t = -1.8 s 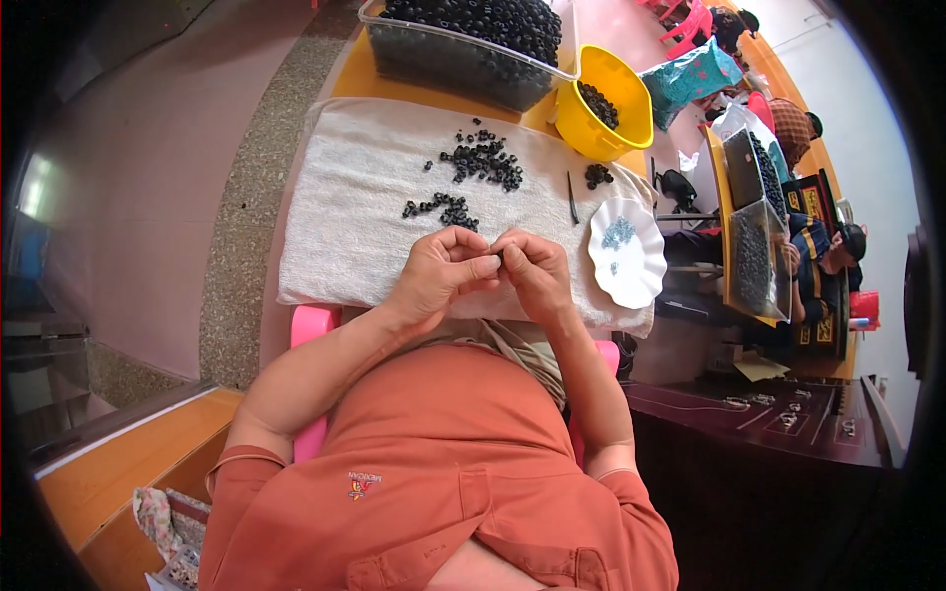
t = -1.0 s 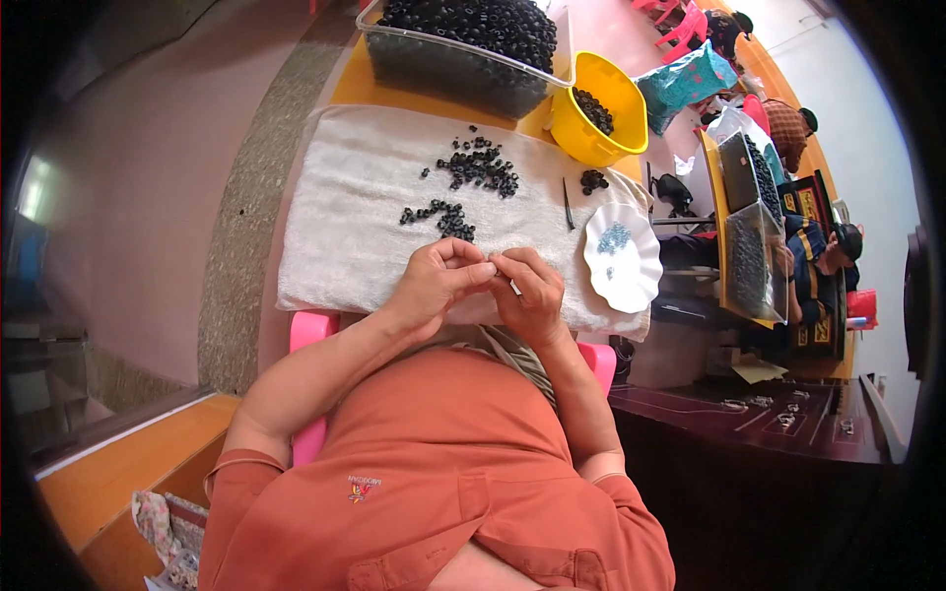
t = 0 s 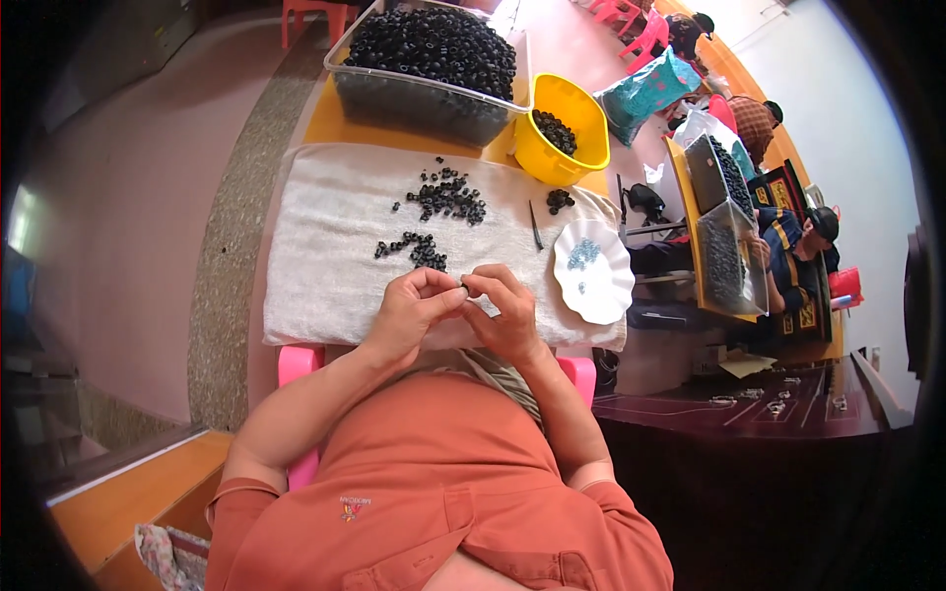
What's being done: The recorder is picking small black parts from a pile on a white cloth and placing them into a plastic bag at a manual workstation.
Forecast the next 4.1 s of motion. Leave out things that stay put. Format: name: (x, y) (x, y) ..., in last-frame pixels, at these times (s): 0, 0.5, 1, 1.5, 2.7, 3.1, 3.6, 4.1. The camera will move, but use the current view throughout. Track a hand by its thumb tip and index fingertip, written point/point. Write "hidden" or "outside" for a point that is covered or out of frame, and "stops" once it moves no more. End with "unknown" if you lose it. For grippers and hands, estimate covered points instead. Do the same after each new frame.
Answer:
small black ring cap: (464, 287) (516, 236) hidden hidden hidden hidden hidden hidden
left hand: (457, 292)/(455, 286) (461, 294)/(459, 288) (469, 300)/(467, 296) (501, 383)/(492, 365) (498, 356)/(490, 349) (496, 351)/(489, 344) (492, 344)/(486, 339) (488, 336)/(481, 330)
right hand: (464, 299)/(469, 280) (511, 244)/(521, 226) (510, 184)/(510, 169) (424, 256)/(418, 241) (449, 207)/(441, 192) (443, 216)/(436, 204) (459, 204)/(448, 200) (475, 91)/(477, 77)

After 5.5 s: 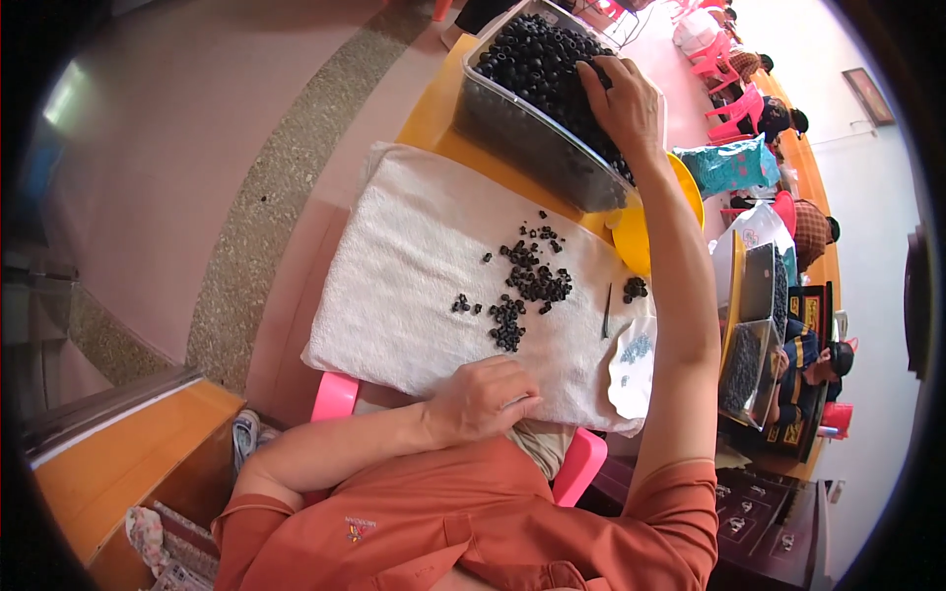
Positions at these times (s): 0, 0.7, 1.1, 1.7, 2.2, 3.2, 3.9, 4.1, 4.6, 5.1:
handful of black plastic parts: (599, 77) (551, 210) (485, 263) (479, 268) (484, 272) (506, 278) stops
small black ring cap: hidden hidden hidden hidden hidden (532, 359) (527, 370) (527, 373) (527, 380) hidden
left hand: (534, 400)/(530, 395) (525, 389)/(519, 381) (523, 389)/(518, 381) (523, 387)/(517, 379) (522, 386)/(517, 379) (530, 368)/(530, 358) (518, 365)/(520, 361) (517, 366)/(517, 362) (520, 375)/(523, 365) unknown
right hand: (584, 68)/(597, 61) (536, 208)/(549, 194) (475, 272)/(486, 257) (474, 280)/(483, 263) (481, 292)/(486, 271) (529, 372)/(536, 360) (522, 380)/(537, 372) (525, 383)/(536, 374) (594, 386)/(604, 380) (626, 377)/(628, 368)

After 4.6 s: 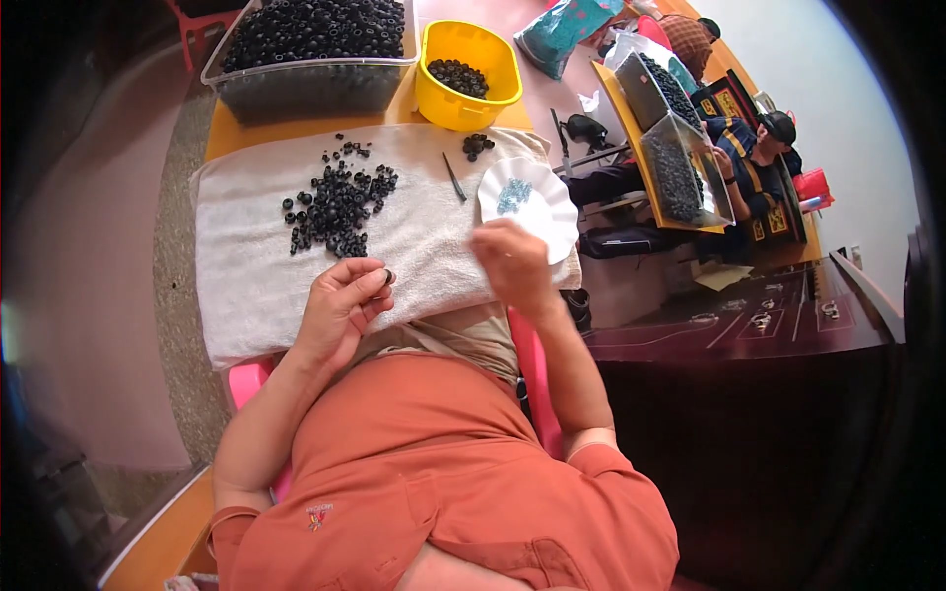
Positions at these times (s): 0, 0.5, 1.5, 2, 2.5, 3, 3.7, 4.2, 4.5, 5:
small black ring cap: (389, 276) hidden hidden (403, 288) (403, 289) hidden hidden hidden hidden hidden
right hand: (473, 248)/(476, 236) (527, 231)/(525, 222) (539, 224)/(532, 212) (540, 224)/(537, 214) (537, 227)/(532, 219) (536, 221)/(531, 212) (530, 218)/(527, 213) (532, 217)/(527, 211) (529, 222)/(530, 214) (533, 228)/(533, 216)

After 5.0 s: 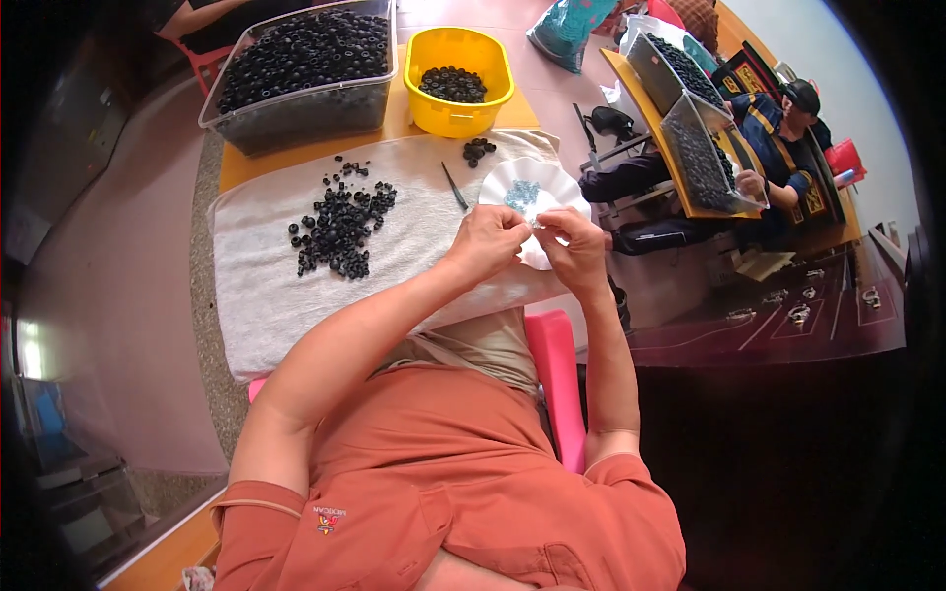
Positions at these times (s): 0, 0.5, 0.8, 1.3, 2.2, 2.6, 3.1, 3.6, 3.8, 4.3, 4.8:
small black ring cap: hidden hidden hidden hidden hidden hidden hidden (452, 260) (446, 264) (449, 271) (447, 283)
tiny clear bluish lens: (534, 225) (536, 226) (534, 222) (538, 224) (538, 230) (537, 236) (513, 243) (500, 248) (498, 248) (454, 270) hidden
left hand: (531, 226)/(527, 236) (532, 228)/(526, 238) (534, 228)/(532, 237) (539, 226)/(538, 236) (534, 228)/(527, 234) (537, 235)/(535, 241) (504, 241)/(506, 248) (444, 257)/(453, 249) (437, 261)/(447, 253) (440, 271)/(437, 261) (445, 282)/(439, 268)
right hand: (541, 230)/(540, 218) (548, 233)/(542, 219) (542, 226)/(534, 220) (545, 227)/(538, 224) (542, 233)/(545, 225) (535, 246)/(535, 235) (518, 250)/(512, 244) (503, 246)/(499, 251) (500, 248)/(496, 252) (465, 270)/(457, 266) (457, 277)/(448, 276)

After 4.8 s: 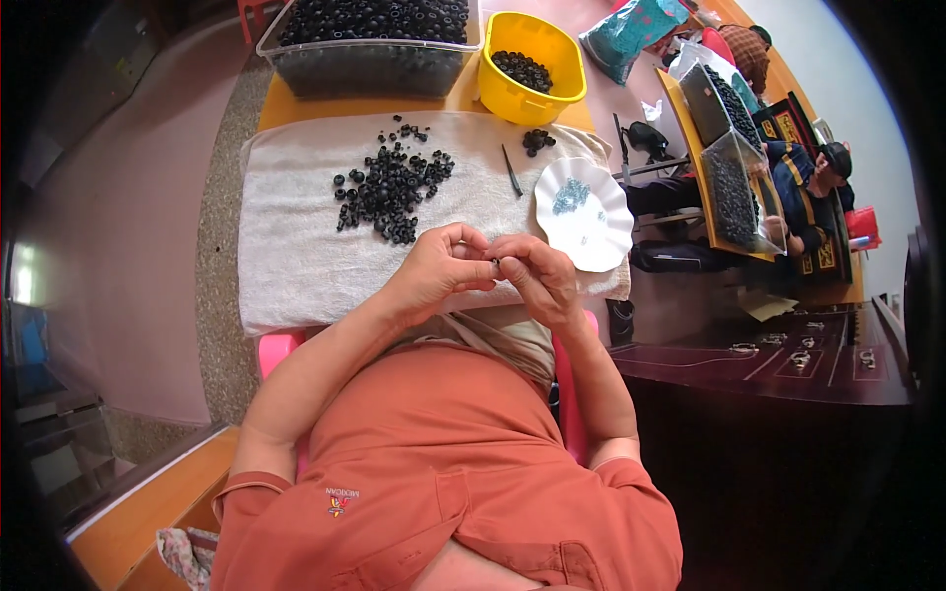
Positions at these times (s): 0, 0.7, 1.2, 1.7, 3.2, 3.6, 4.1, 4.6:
small black ring cap: (495, 266) (490, 251) (487, 247) (493, 262) (493, 256) (479, 250) hidden hidden
left hand: (495, 264)/(489, 250) (480, 245)/(473, 237) (479, 245)/(478, 231) (488, 263)/(480, 242) (490, 263)/(489, 252) (475, 256)/(479, 242) (454, 252)/(455, 241) (454, 250)/(453, 240)
right hand: (507, 262)/(498, 259) (505, 264)/(498, 255) (502, 265)/(496, 253) (503, 265)/(497, 258) (501, 263)/(497, 257) (490, 248)/(485, 241) (458, 183)/(456, 169) (463, 181)/(458, 170)

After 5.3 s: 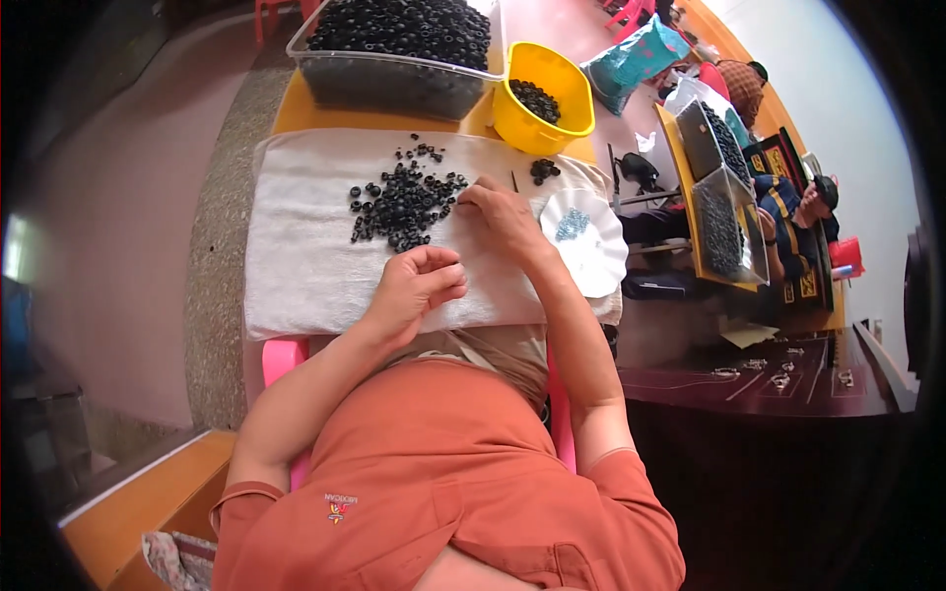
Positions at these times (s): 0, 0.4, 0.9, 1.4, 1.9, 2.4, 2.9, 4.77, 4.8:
small black insert: hidden hidden hidden hidden hidden hidden (455, 183) (467, 265) (467, 266)
right hand: (470, 209)/(466, 202) (470, 184)/(466, 175) (465, 185)/(465, 180) (469, 187)/(469, 185) (470, 194)/(466, 189) (458, 178)/(451, 173) (461, 182)/(460, 173) (471, 270)/(467, 266) (471, 269)/(467, 265)

